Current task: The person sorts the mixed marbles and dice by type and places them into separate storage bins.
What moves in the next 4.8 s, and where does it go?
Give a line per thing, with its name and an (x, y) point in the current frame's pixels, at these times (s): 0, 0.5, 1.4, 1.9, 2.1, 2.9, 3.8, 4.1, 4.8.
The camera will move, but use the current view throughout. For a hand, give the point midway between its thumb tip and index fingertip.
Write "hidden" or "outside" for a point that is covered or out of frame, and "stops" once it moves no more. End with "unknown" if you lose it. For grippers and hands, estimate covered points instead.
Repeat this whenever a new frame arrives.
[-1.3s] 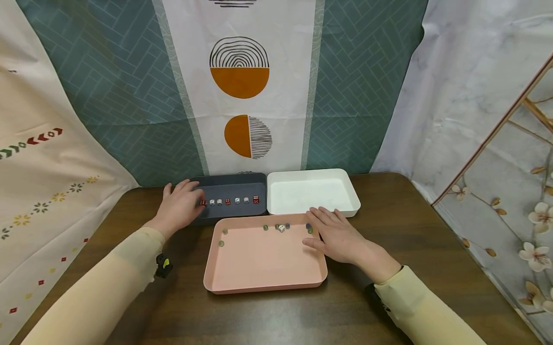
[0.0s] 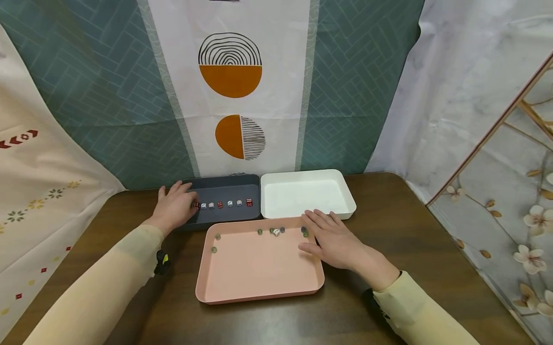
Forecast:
left hand: (194, 208) (192, 207) (195, 204) (206, 205) (216, 206) (241, 218) (267, 233) (274, 234) (274, 234)

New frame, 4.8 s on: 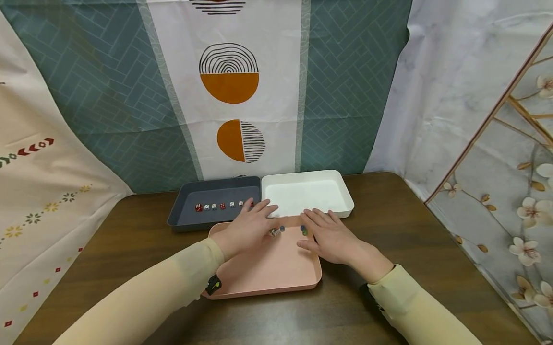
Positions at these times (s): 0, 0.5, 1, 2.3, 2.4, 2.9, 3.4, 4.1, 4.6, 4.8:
white die: (275, 232) (273, 234) (272, 234) (231, 208) (227, 208) (205, 207) (190, 207) stops
left hand: (273, 233) (271, 236) (269, 237) (228, 213) (224, 213) (201, 211) (188, 210) stops

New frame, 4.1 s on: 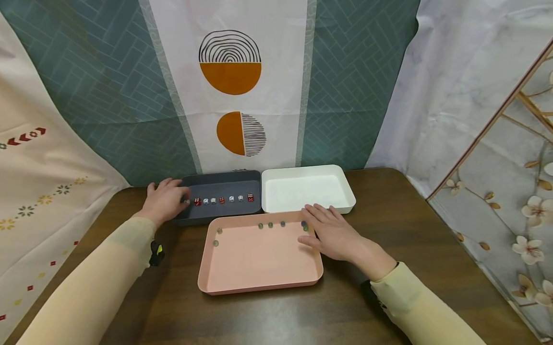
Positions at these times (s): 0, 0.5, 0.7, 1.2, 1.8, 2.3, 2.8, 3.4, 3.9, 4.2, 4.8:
left hand: (185, 203) (185, 203) (185, 203) (186, 203) (186, 203) (186, 201) (187, 197) (197, 214) (200, 237) (204, 230) (209, 220)

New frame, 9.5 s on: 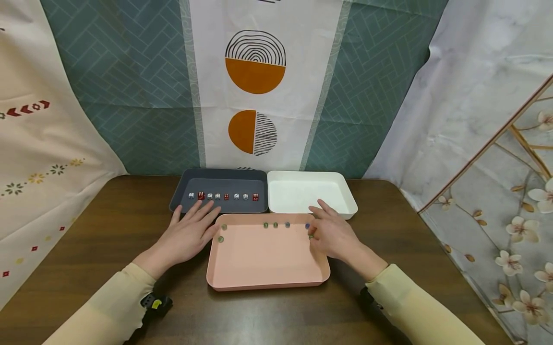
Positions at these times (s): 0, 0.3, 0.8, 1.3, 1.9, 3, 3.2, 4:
green glass marble: (310, 236) (311, 236) (308, 231) (307, 226) (307, 211) (304, 196) (303, 194) (301, 192)
right hand: (311, 239) (310, 239) (308, 236) (306, 228) (305, 213) (303, 198) (302, 195) (300, 194)

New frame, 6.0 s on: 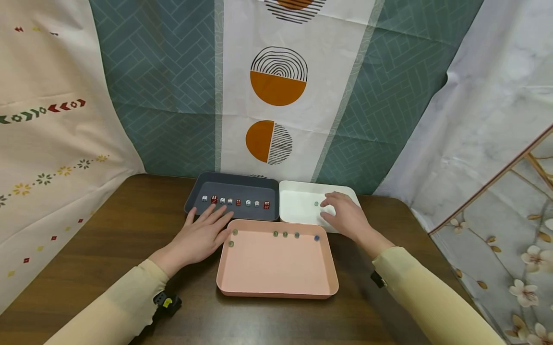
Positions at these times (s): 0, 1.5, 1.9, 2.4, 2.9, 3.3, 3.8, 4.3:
right hand: (321, 210) (316, 237) (315, 241) (315, 240) (317, 241) (317, 241) (313, 239) (316, 230)

